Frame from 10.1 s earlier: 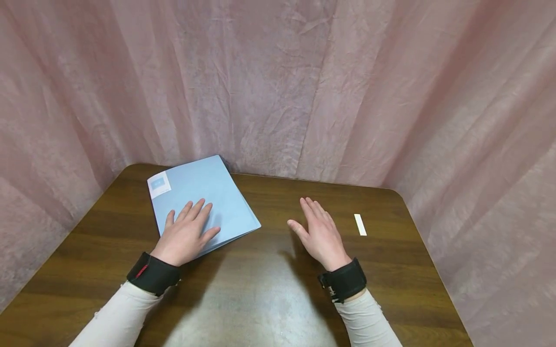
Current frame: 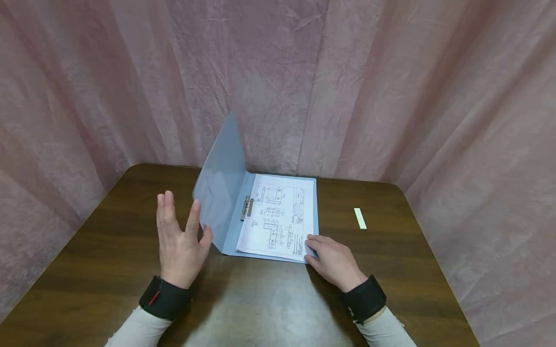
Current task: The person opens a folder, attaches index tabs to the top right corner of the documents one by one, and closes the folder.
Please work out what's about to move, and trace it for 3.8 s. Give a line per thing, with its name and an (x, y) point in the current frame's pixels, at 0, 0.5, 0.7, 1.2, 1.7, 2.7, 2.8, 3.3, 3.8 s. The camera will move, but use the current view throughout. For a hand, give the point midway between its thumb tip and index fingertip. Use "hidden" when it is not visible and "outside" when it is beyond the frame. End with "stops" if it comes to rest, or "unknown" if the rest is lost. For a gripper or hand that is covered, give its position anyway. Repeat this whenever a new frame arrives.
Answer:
light blue folder with documents: (252, 212) (245, 209) (243, 209) (241, 209) (239, 209) (236, 209) stops
left hand: (201, 215) (203, 215) (202, 217) (234, 233) (244, 241) (243, 242) (243, 243) (242, 241) (244, 235)

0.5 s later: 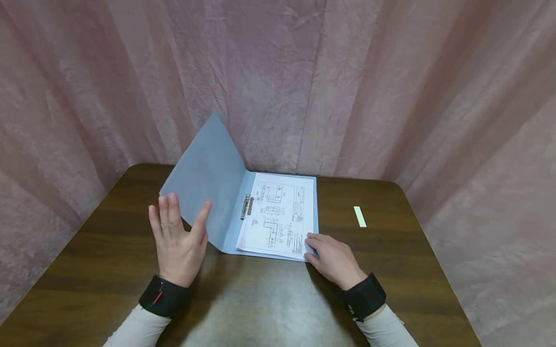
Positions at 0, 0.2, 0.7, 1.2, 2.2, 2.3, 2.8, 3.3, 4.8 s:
light blue folder with documents: (245, 208) (243, 208) (240, 208) (239, 208) (236, 207) stops
left hand: (203, 214) (201, 216) (234, 232) (244, 240) (243, 241) (243, 241) (242, 240) (244, 234) (250, 231)

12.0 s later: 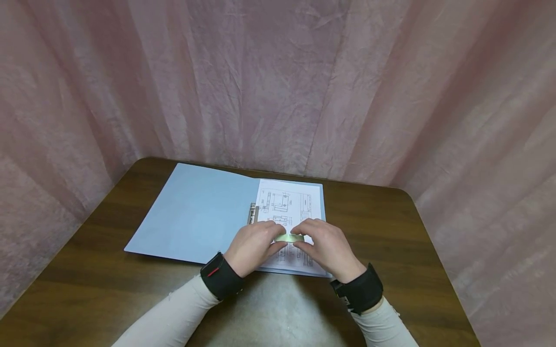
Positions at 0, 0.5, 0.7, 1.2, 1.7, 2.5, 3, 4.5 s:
pale green index tab pad: (288, 238) (286, 238) (287, 239) (285, 241) (285, 241) (288, 246) (279, 252) (276, 279)
left hand: (283, 240) (283, 241) (283, 242) (283, 244) (284, 245) (283, 247) (272, 255) (271, 266)
right hand: (290, 240) (290, 238) (290, 237) (289, 241) (289, 242) (293, 235) (297, 230) (298, 230)

